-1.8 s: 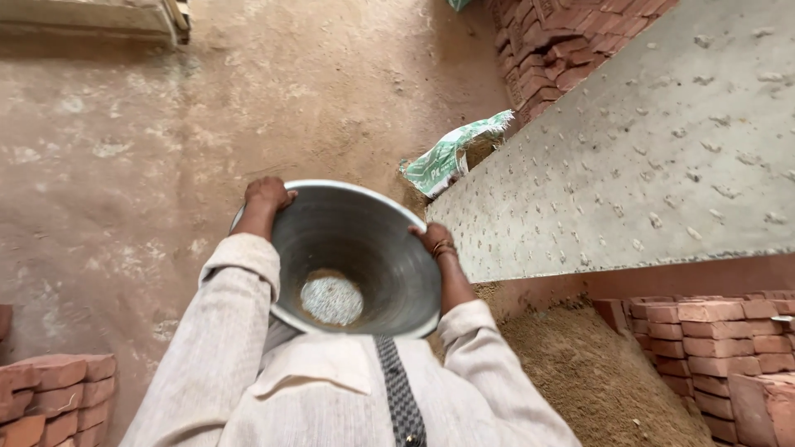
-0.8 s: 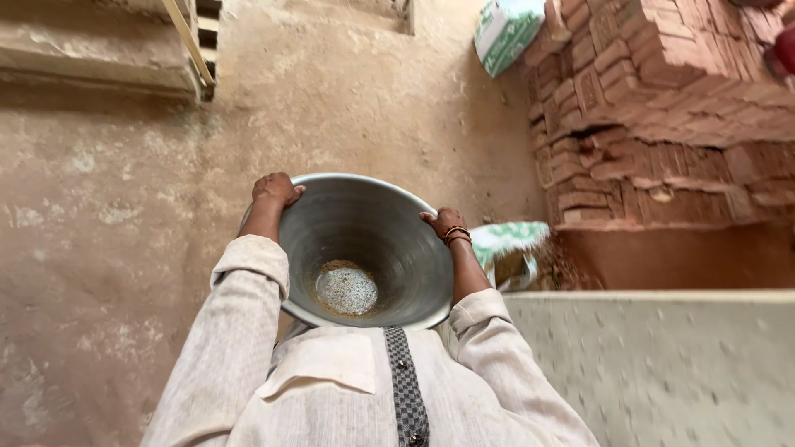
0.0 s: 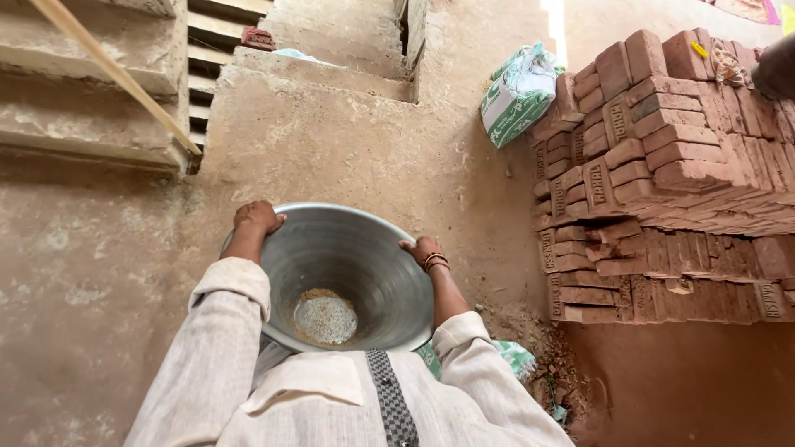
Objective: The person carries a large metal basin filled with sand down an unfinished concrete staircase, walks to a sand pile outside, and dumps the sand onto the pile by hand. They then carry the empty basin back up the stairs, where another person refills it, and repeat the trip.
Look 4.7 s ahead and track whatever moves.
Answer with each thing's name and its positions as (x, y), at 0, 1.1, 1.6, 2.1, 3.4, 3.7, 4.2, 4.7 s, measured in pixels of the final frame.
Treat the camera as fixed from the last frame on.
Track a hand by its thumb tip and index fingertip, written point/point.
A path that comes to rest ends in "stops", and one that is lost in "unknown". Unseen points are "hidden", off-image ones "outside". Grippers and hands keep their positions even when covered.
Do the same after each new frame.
large metal basin: (340, 281) (334, 96) (353, 31) (376, 3) outside outside outside outside
left hand: (286, 218)/(265, 215) (283, 43)/(265, 48) outside outside outside outside outside outside
right hand: (398, 243)/(416, 251) (386, 60)/(403, 71) (399, 2)/(414, 17) outside outside outside outside outside

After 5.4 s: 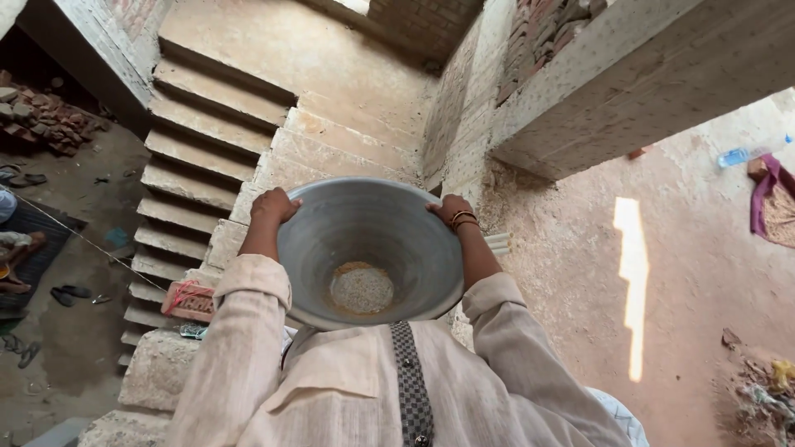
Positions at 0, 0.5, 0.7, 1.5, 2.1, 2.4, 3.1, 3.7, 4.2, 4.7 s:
large metal basin: (365, 253) (375, 226) (376, 225) (386, 191) (381, 149) (385, 147) (385, 119) (391, 97) (395, 88) (395, 62)
left hand: (301, 201)/(281, 202) (322, 171)/(301, 169) (331, 167)/(312, 162) (345, 135)/(326, 129) (329, 106)/(311, 107) (331, 108)/(316, 110) (341, 77)/(326, 78) (371, 41)/(358, 35) (366, 41)/(351, 38) (352, 30)/(338, 31)
right hand: (424, 206)/(444, 214) (432, 189)/(449, 197) (430, 195)/(444, 204) (438, 169)/(450, 178) (428, 109)/(444, 114) (428, 104)/(444, 111) (429, 90)/(442, 97) (437, 96)/(445, 106) (437, 76)/(446, 85) (429, 32)/(440, 38)

